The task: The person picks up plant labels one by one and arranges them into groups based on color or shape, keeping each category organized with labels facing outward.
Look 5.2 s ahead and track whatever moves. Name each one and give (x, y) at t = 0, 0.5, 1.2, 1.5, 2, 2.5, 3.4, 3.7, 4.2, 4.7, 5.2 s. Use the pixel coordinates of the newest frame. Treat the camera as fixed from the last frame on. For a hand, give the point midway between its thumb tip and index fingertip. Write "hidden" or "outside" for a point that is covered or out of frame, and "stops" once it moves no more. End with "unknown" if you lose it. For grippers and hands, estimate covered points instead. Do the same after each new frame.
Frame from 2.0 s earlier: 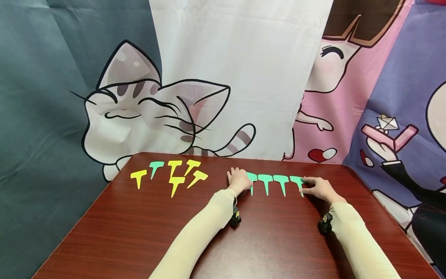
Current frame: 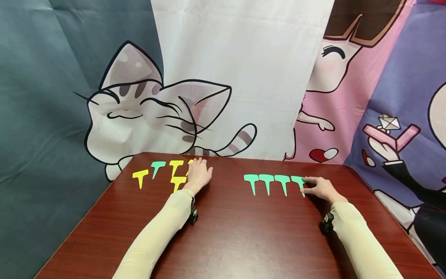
left hand: (208, 165) (189, 164) (166, 165) (158, 167) (153, 173) (151, 171) (149, 169) (149, 168) (149, 169) (151, 168) (154, 169)

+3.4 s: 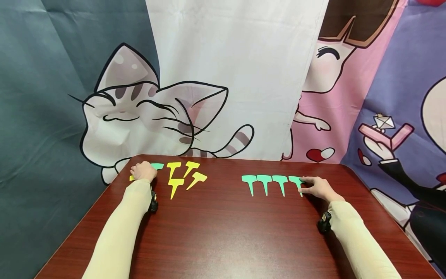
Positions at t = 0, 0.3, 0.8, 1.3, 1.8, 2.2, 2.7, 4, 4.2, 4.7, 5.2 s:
green T-shaped plant label: (157, 167) (156, 166) (156, 165) (157, 165) (157, 163) (162, 163) (170, 164) (198, 171) (202, 171) (212, 173) (219, 175)
left hand: (146, 171) (146, 170) (146, 171) (148, 171) (151, 172) (156, 173) (164, 174) (189, 180) (194, 180) (202, 181) (211, 182)

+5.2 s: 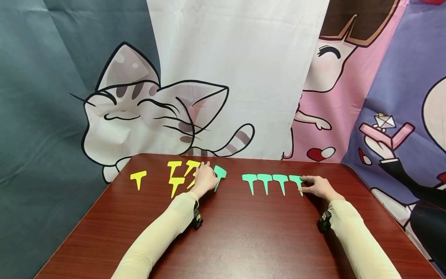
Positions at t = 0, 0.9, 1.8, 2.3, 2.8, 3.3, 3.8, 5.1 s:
green T-shaped plant label: (220, 174) (229, 178) (233, 179) stops
left hand: (212, 181) (224, 181) (227, 179) (229, 180) (229, 180) (227, 182) (221, 174) (194, 180)

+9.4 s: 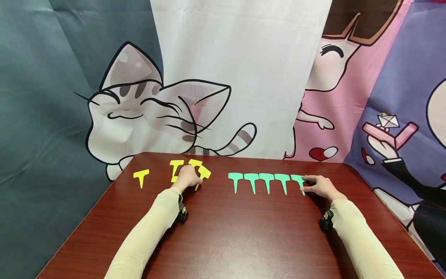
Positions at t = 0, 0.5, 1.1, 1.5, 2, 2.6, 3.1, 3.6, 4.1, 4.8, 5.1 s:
yellow T-shaped plant label: (203, 174) (206, 174) (212, 176) (222, 178) (234, 181) (250, 187) (262, 192) (273, 198) (283, 201) (295, 205) (299, 206)
left hand: (197, 182) (198, 182) (203, 182) (215, 187) (228, 190) (243, 195) (253, 199) (264, 204) (276, 208) (290, 210) (295, 212)

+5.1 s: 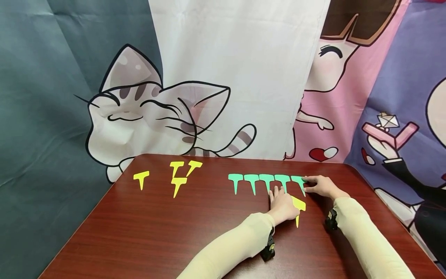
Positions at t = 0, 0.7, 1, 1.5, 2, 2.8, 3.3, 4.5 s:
yellow T-shaped plant label: (299, 207) (306, 208) (308, 208) stops
left hand: (295, 213) (302, 215) (305, 213) (310, 214) (310, 215) (296, 207) (276, 195) (226, 170)

